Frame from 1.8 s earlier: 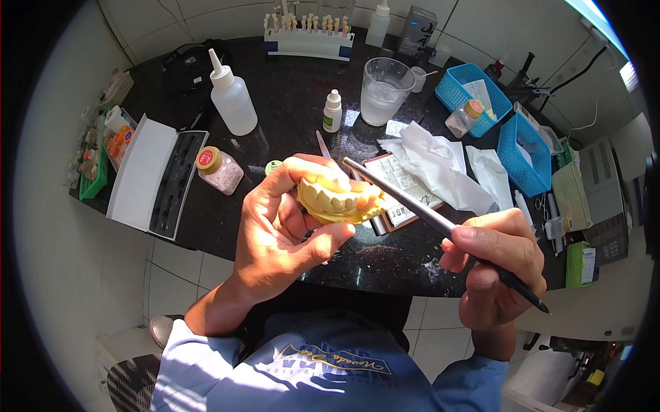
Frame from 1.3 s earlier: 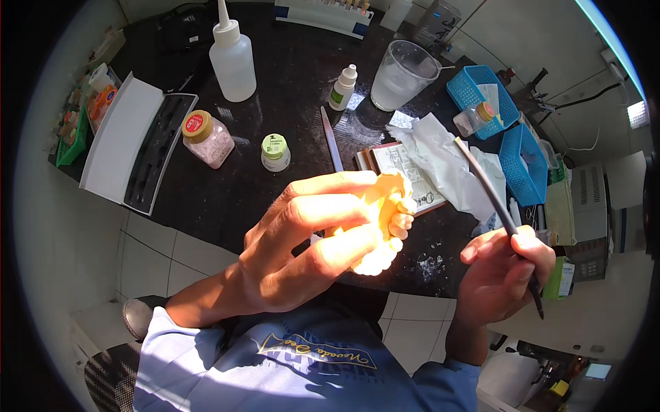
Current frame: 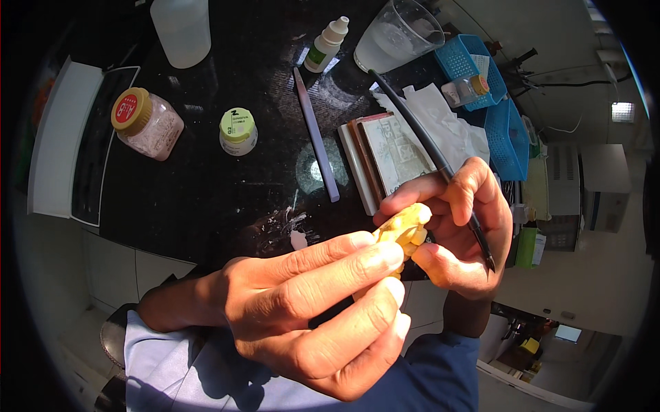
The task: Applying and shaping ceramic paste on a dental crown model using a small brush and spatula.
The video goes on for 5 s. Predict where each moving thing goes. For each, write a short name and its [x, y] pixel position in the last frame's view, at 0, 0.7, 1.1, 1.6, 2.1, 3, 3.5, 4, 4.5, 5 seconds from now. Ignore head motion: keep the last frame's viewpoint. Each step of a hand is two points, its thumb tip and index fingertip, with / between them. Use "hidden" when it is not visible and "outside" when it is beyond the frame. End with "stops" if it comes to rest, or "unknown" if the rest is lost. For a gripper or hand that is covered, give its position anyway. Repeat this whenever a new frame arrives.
yellow dental cast: [402, 232] [393, 227] [362, 224] [358, 226] [374, 230] [383, 229] [377, 218] [378, 221] [369, 222] [371, 226]
black ceramic brush: [440, 163] [443, 162] [497, 124] [522, 251] [534, 295] [536, 291] [538, 282] [540, 261] [535, 281] [534, 284]
small ceramic dental crown: [410, 245] [402, 244] [395, 225] [387, 220] [402, 223] [414, 222] [407, 211] [407, 214] [396, 213] [400, 217]
left hand: [390, 277]/[397, 321] [391, 267]/[378, 301] [347, 253]/[379, 212] [355, 280]/[377, 214] [381, 286]/[375, 218] [389, 289]/[385, 220] [371, 275]/[384, 208] [374, 277]/[379, 204] [366, 277]/[379, 210] [368, 277]/[384, 216]
right hand: [423, 250]/[462, 206] [419, 248]/[465, 200] [560, 192]/[482, 171] [518, 270]/[518, 229] [545, 341]/[529, 272] [547, 345]/[533, 267] [547, 325]/[533, 263] [548, 318]/[532, 254] [558, 319]/[533, 249] [547, 314]/[538, 261]

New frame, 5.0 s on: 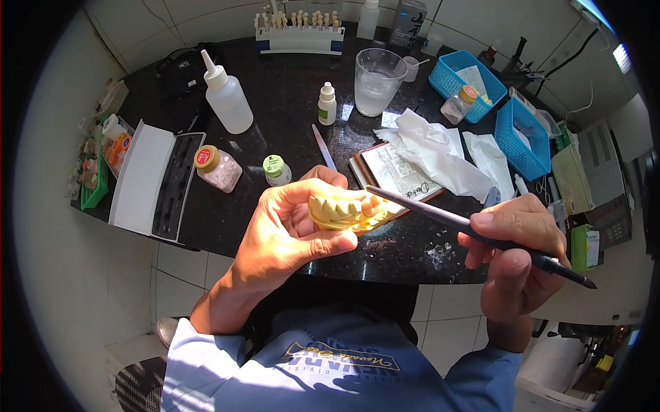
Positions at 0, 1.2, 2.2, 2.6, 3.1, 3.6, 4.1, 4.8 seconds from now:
yellow dental cast: [349, 213] [354, 222] [369, 225] [373, 227] [383, 213] [389, 213] [380, 223] [389, 237]
black ceramic brush: [483, 233] [489, 232] [487, 235] [489, 199] [433, 226] [438, 206] [446, 210] [456, 228]
small ceramic dental crown: [370, 206] [366, 213] [383, 220] [391, 218] [399, 198] hidden hidden [380, 250]
left hand: [353, 252]/[358, 207] [341, 261]/[345, 215] [361, 257]/[367, 220] [377, 267]/[370, 216] [387, 244]/[367, 222] [369, 234]/[356, 179] [382, 246]/[363, 193] [389, 261]/[385, 213]
right hand: [506, 260]/[491, 214] [541, 295]/[502, 222] [546, 271]/[502, 225] [456, 211]/[447, 194] [401, 219]/[393, 198] [414, 208]/[397, 196] [406, 227]/[395, 205] [402, 269]/[397, 208]

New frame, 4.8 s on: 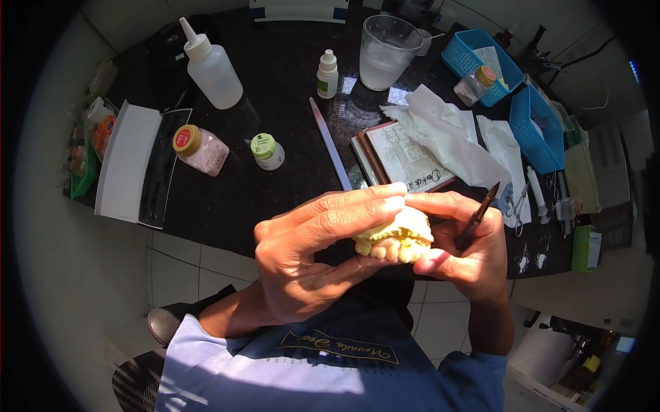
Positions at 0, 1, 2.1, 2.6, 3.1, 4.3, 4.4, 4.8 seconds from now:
yellow dental cast: [395, 234] [336, 197] [317, 217] [331, 211] [317, 210] [326, 219] [324, 222] [344, 205]
black ceramic brush: [471, 227] [504, 141] [381, 272] [404, 261] [377, 273] [398, 268] [379, 270] [532, 240]
small ceramic dental crown: [385, 250] [339, 212] hidden hidden hidden hidden hidden [344, 225]
white paper tissue: [449, 137] [438, 135] [363, 162] [362, 158] [366, 163] [371, 162] [370, 163] [426, 158]
left hand: [394, 261]/[394, 207] [338, 215]/[325, 183] [345, 219]/[325, 193] [353, 217]/[328, 190] [344, 220]/[325, 191] [348, 217]/[331, 191] stops
right hand: [408, 269]/[406, 198] [455, 142]/[483, 123] [369, 232]/[348, 207] [374, 212]/[372, 190] [371, 228]/[344, 209] [374, 222]/[366, 204] [370, 232]/[357, 211] [497, 157]/[503, 143]

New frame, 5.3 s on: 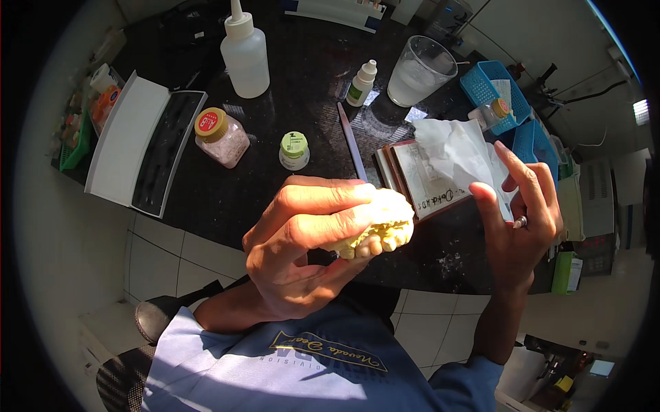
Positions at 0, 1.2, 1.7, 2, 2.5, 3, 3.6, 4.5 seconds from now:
yellow dental cast: [379, 225] [426, 189] [435, 212] [417, 213] [414, 202] [415, 211] [416, 215] [415, 218]
black ceramic brush: [521, 221] [493, 145] [496, 175] [556, 208] [514, 214] [504, 223] [505, 215] [500, 217]
small ceramic dental crown: [369, 247] [407, 165] [425, 213] [428, 227] [437, 225] [441, 234] [444, 236] [440, 239]
left hand: [382, 245]/[374, 220] [366, 134]/[420, 165] [405, 205]/[439, 199] [415, 243]/[424, 181] [431, 250]/[395, 152] [424, 262]/[398, 157] [426, 267]/[395, 165] [423, 265]/[396, 168]
right hand: [470, 186]/[501, 149] [458, 154]/[453, 169] [457, 176]/[440, 151] [489, 191]/[488, 175] [456, 230]/[456, 222] [447, 242]/[451, 230] [448, 242]/[456, 227] [444, 245]/[449, 236]

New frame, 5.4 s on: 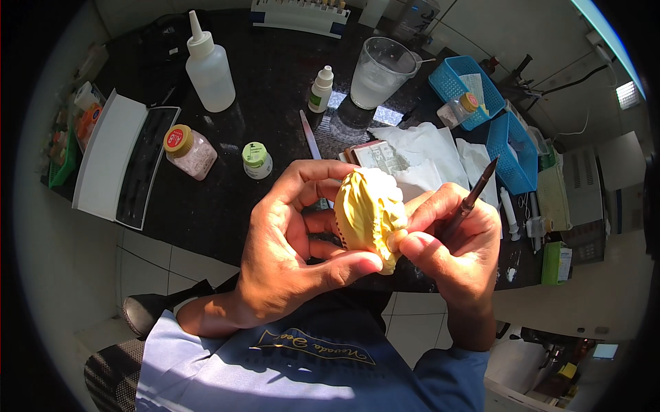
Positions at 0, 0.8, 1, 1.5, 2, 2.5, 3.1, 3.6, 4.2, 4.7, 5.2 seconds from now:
yellow dental cast: [368, 218] [370, 217] [368, 219] [366, 221] [366, 220] [364, 218] [331, 187] [318, 177] [310, 175] stops
black ceramic brush: [463, 210] [463, 208] [455, 212] [443, 215] [447, 214] [464, 209] [484, 205] [464, 216] [446, 217] [439, 216] [442, 220]
small ceramic dental crown: [397, 239] [395, 238] [389, 239] [387, 235] [387, 234] [403, 226] [453, 221] [444, 220] [428, 220] [421, 223] [397, 225]
left hand: [379, 266]/[350, 168] [384, 260]/[355, 172] [376, 255]/[358, 180] [368, 249]/[357, 185] [365, 249]/[359, 183] [368, 250]/[356, 182] [334, 211]/[323, 153] [310, 199]/[304, 145] [302, 197]/[293, 144] [369, 259]/[359, 232] [385, 244]/[381, 218]
right hand: [403, 240]/[411, 231] [416, 232]/[414, 224] [404, 236]/[403, 225] [395, 237]/[398, 231] [400, 237]/[403, 231] [414, 230]/[413, 223] [461, 213]/[445, 204] [449, 217]/[437, 205] [434, 219]/[417, 206] [428, 222]/[412, 208] [410, 225]/[403, 219]

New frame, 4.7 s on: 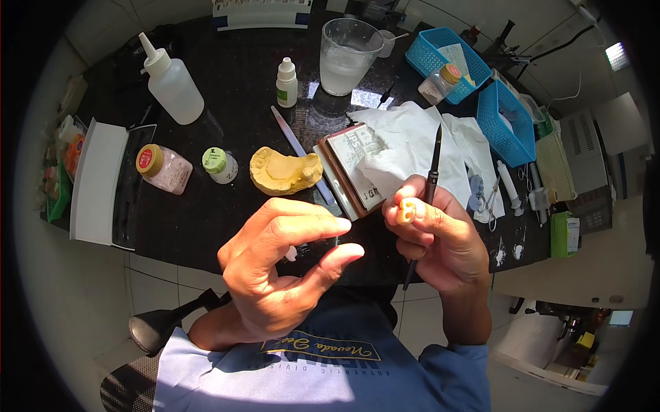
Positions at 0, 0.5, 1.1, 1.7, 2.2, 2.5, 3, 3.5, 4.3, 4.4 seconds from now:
black ceramic brush: [427, 201] [429, 205] [437, 210] [459, 188] [559, 135] [480, 11] outside [497, 208] [348, 318] [347, 318]
small ceramic dental crown: [407, 211] [379, 216] [380, 225] [355, 223] [327, 235] [325, 297] [313, 307] [308, 293] [297, 288] [298, 288]
left hand: [354, 256]/[337, 229] [368, 238]/[359, 211] [374, 247]/[382, 209] [336, 248]/[361, 206] [314, 256]/[327, 228] [320, 314]/[334, 283] [311, 318]/[321, 299] [299, 305]/[317, 290] [290, 302]/[302, 277] [289, 301]/[303, 278]
right hand: [415, 209]/[396, 195] [394, 215]/[386, 208] [398, 223]/[398, 212] [465, 192]/[430, 142] [546, 128]/[523, 92] [439, 10]/[427, 16] [396, 15]/[409, 17] [476, 194]/[478, 184] [328, 321]/[333, 303] [330, 320]/[332, 303]

